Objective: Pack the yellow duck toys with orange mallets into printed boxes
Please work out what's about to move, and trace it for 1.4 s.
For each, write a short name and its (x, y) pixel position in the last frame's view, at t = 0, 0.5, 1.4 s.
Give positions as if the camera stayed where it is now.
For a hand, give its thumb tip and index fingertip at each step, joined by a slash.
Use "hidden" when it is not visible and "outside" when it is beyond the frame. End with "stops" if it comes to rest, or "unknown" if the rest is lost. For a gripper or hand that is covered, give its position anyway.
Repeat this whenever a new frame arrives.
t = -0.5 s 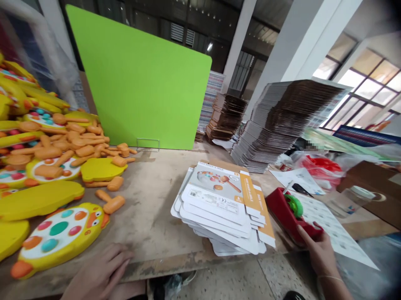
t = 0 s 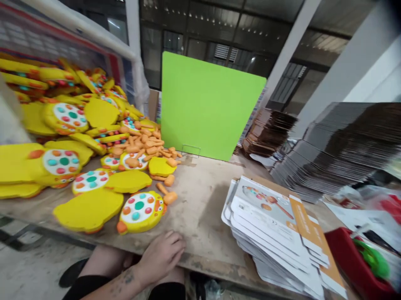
yellow duck toy: (142, 211) (142, 211) (147, 219)
yellow duck toy: (89, 210) (89, 210) (102, 170)
left hand: (181, 247)/(186, 252) (83, 246)/(79, 225) (94, 184)/(101, 173)

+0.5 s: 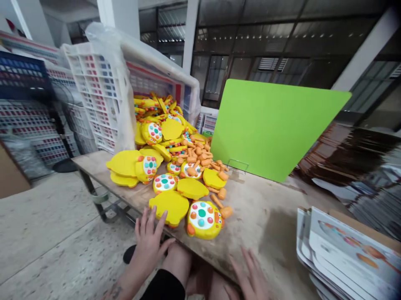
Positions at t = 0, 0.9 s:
yellow duck toy: (170, 207) (172, 172)
left hand: (168, 232)/(169, 214) (169, 183)/(174, 175)
right hand: (219, 274)/(218, 252) (201, 241)/(202, 227)

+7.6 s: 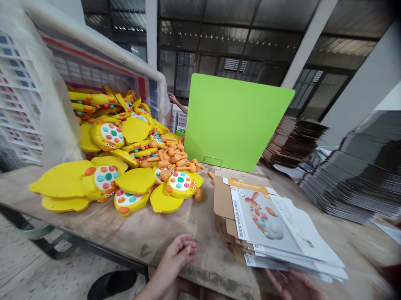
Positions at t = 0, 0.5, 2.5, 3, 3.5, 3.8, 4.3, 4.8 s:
printed duck toy box: (266, 218) (252, 188) hidden (171, 283) (193, 256) (164, 279) (177, 289) outside
stack of flat printed boxes: (273, 232) (252, 198) (254, 196) stops
right hand: (283, 260)/(282, 254) (268, 211)/(267, 212) unknown

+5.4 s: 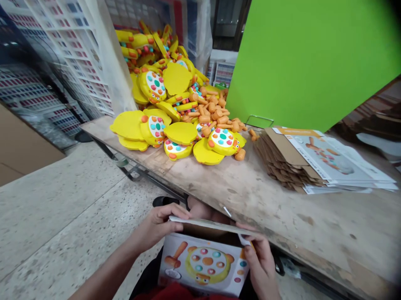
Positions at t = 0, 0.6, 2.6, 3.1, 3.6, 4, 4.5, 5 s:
printed duck toy box: (206, 258) (213, 265) hidden hidden (218, 242) (218, 244) (229, 245) (232, 247)
left hand: (186, 227)/(188, 220) (194, 244)/(198, 234) unknown
right hand: (247, 245)/(246, 239) (246, 259)/(239, 241) unknown

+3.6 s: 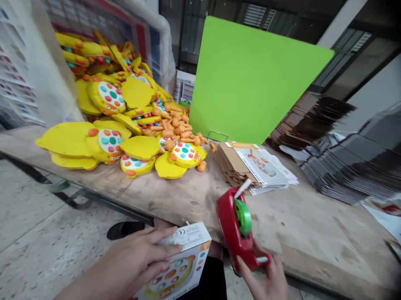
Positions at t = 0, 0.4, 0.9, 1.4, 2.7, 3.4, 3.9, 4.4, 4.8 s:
printed duck toy box: (175, 265) (174, 268) (186, 266) (188, 267) (188, 262) (183, 261) (178, 270) (142, 257) (172, 272)
left hand: (161, 261)/(182, 249) (157, 271)/(182, 257) (174, 285)/(194, 268) (177, 287)/(193, 273) (176, 281)/(193, 258) (172, 279)/(189, 271) (172, 275)/(185, 258) (122, 244)/(137, 210) (129, 252)/(149, 247)

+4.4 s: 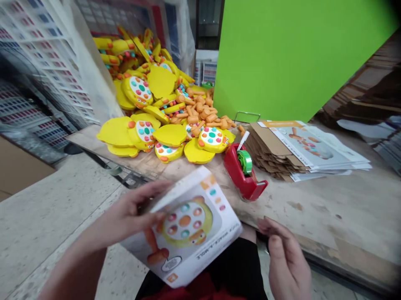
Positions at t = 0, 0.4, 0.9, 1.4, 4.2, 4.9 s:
printed duck toy box: (183, 227) (209, 243) (186, 228) (176, 225) (192, 248) (204, 245)
yellow duck toy: (198, 152) (198, 152) (198, 152) (193, 152) (188, 244) (209, 236)
orange toy mallet: hidden hidden hidden hidden (220, 255) (168, 251)
left hand: (166, 214)/(174, 188) (172, 221)/(186, 220) (149, 225)/(147, 199) (143, 224)/(145, 218) (180, 273)/(180, 230) (171, 288)/(164, 212)
right hand: (266, 235)/(262, 221) (251, 227)/(250, 204) (219, 190)/(213, 192) (192, 164)/(189, 154) (225, 277)/(214, 242) (172, 271)/(171, 244)

